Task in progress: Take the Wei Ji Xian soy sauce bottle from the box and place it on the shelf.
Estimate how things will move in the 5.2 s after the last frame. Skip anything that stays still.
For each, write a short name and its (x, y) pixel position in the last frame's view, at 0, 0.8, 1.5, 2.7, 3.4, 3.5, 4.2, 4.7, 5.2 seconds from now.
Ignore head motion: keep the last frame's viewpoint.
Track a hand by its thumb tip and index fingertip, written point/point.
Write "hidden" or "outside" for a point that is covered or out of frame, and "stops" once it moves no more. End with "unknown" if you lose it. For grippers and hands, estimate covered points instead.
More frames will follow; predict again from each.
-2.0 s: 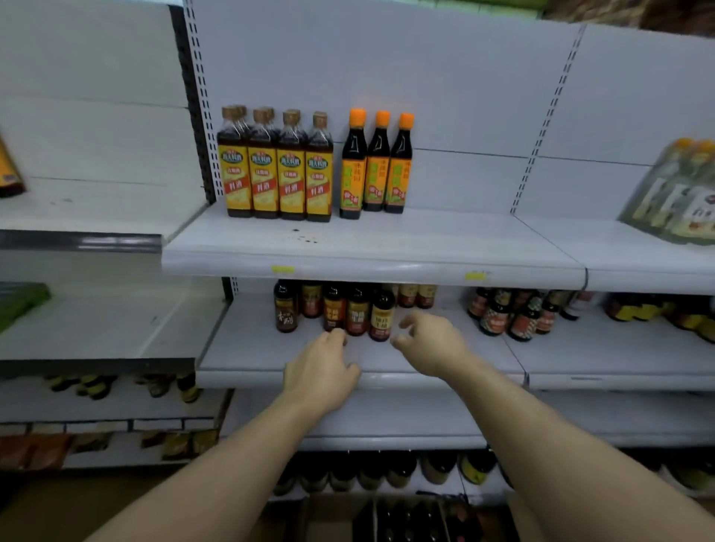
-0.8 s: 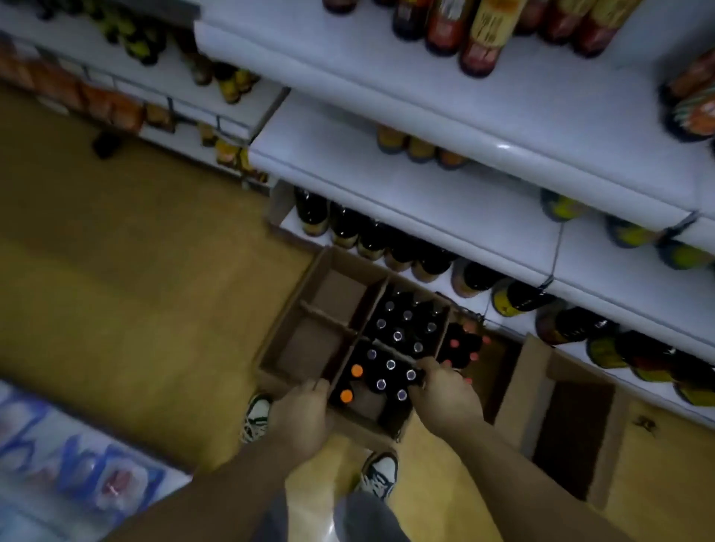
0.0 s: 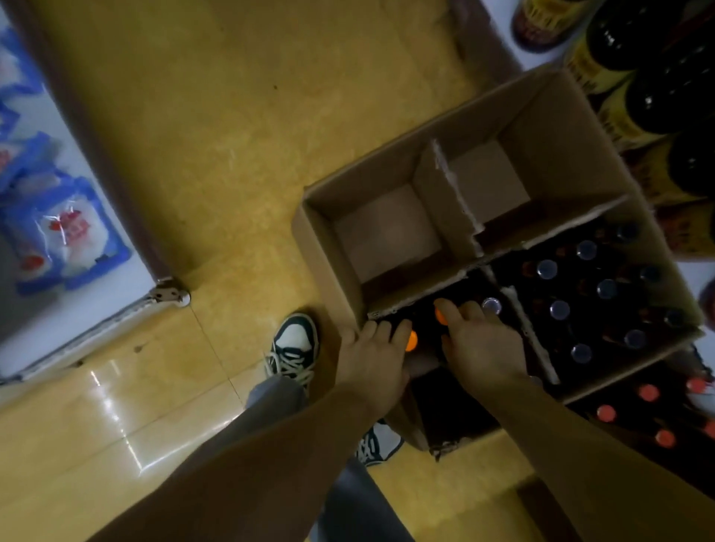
orange-capped soy sauce bottle: (407, 344) (405, 359) outside hidden hidden hidden hidden hidden hidden
orange-capped soy sauce bottle: (440, 320) (449, 339) hidden hidden hidden hidden hidden hidden hidden
left hand: (409, 358)/(405, 313) (412, 359)/(409, 335) outside unknown
right hand: (447, 335)/(441, 299) (446, 339)/(452, 311) unknown

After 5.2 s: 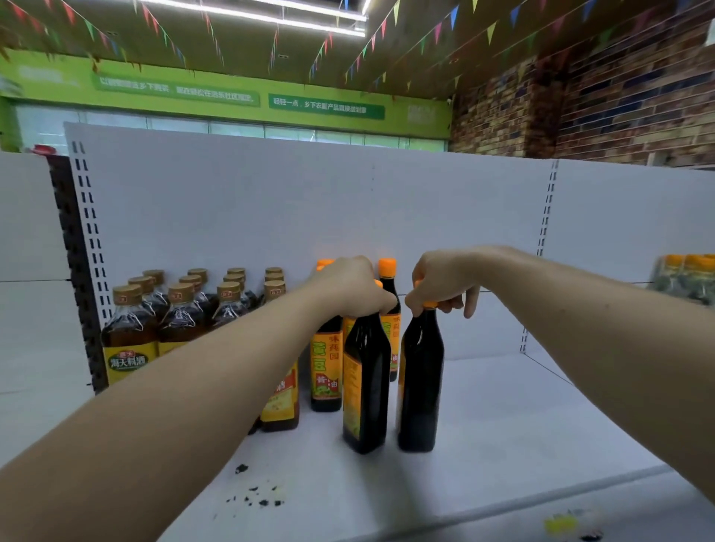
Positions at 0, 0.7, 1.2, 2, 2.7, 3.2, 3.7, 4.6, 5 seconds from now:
orange-capped soy sauce bottle: (366, 371) (367, 362) (367, 362) (373, 355) (369, 354) (364, 342) (363, 341) stops
orange-capped soy sauce bottle: (421, 371) (419, 367) (423, 362) (418, 358) (415, 354) (399, 341) (394, 338) stops
left hand: (387, 303)/(367, 299) (382, 295)/(388, 273) (380, 293)/(384, 275) (395, 278)/(367, 282) (371, 302)/(386, 284) (367, 290)/(377, 274) (365, 290)/(372, 264) (351, 340)/(360, 252) (349, 326)/(356, 265)
right hand: (416, 310)/(430, 306) (410, 300)/(432, 297) (439, 299)/(412, 287) (422, 302)/(412, 272) (420, 356)/(425, 328) (403, 338)/(405, 314) (399, 336)/(393, 313) (404, 369)/(419, 353) (406, 381)/(406, 373)

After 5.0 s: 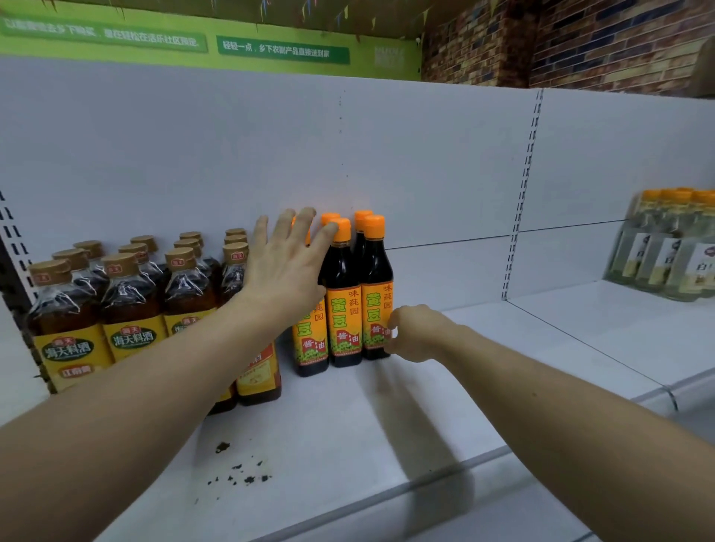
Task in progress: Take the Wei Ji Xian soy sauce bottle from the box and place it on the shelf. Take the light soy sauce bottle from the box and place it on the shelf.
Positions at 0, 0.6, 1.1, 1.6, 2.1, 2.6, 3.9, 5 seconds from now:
left hand: (327, 287)/(330, 219) (417, 406)/(398, 387) outside outside outside outside outside outside
right hand: (392, 339)/(392, 330) (462, 402)/(459, 376) outside outside outside outside outside outside

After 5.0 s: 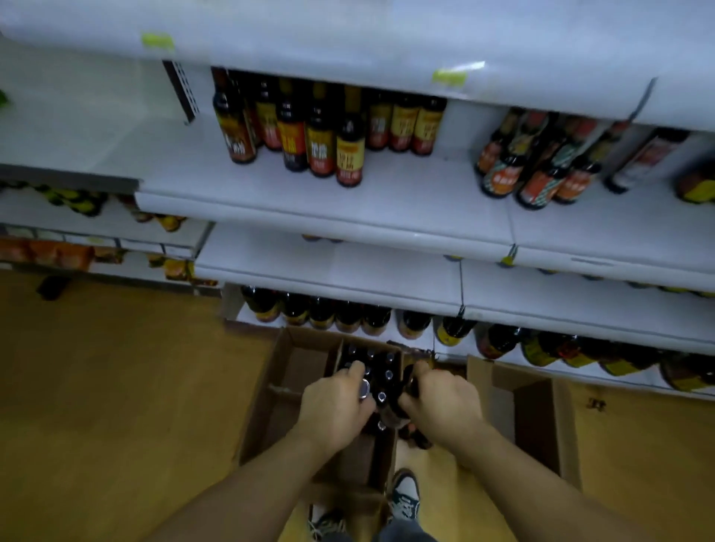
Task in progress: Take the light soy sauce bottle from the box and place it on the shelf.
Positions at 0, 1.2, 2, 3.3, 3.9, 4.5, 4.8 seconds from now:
light soy sauce bottle with red and white label: (364, 399) (492, 94) outside outside outside outside outside
light soy sauce bottle with red and white label: (404, 400) (603, 105) outside outside outside outside outside
left hand: (374, 392)/(364, 384) outside outside outside outside outside outside
right hand: (400, 388)/(412, 380) outside outside outside outside outside outside

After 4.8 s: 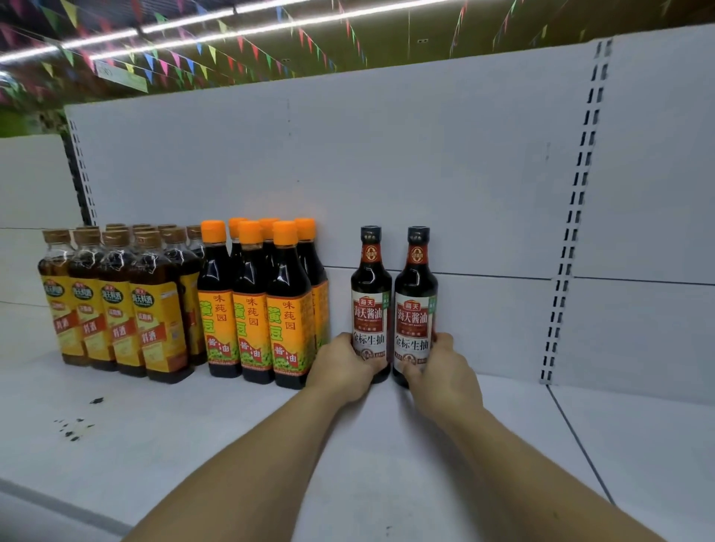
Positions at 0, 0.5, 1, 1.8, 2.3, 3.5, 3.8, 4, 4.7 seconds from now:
left hand: (384, 359)/(365, 343) (389, 356)/(361, 346) (349, 398)/(325, 375) outside outside outside outside outside unknown
right hand: (405, 359)/(430, 346) (400, 358)/(427, 351) (390, 401)/(403, 384) outside outside outside outside outside unknown

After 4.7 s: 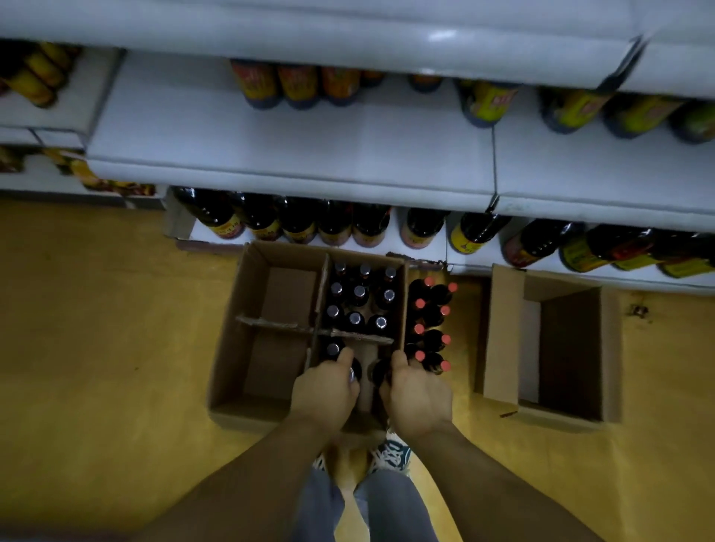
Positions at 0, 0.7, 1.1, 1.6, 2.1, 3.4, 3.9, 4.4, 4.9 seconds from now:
light soy sauce bottle with red and white label: (351, 374) (272, 377) hidden hidden hidden hidden hidden hidden hidden
light soy sauce bottle with red and white label: (385, 377) (374, 428) hidden hidden hidden hidden hidden hidden hidden
left hand: (356, 373)/(351, 351) (304, 332)/(302, 299) (217, 171)/(165, 136) unknown
right hand: (388, 372)/(393, 359) (387, 319)/(424, 306) (484, 64)/(643, 44) unknown

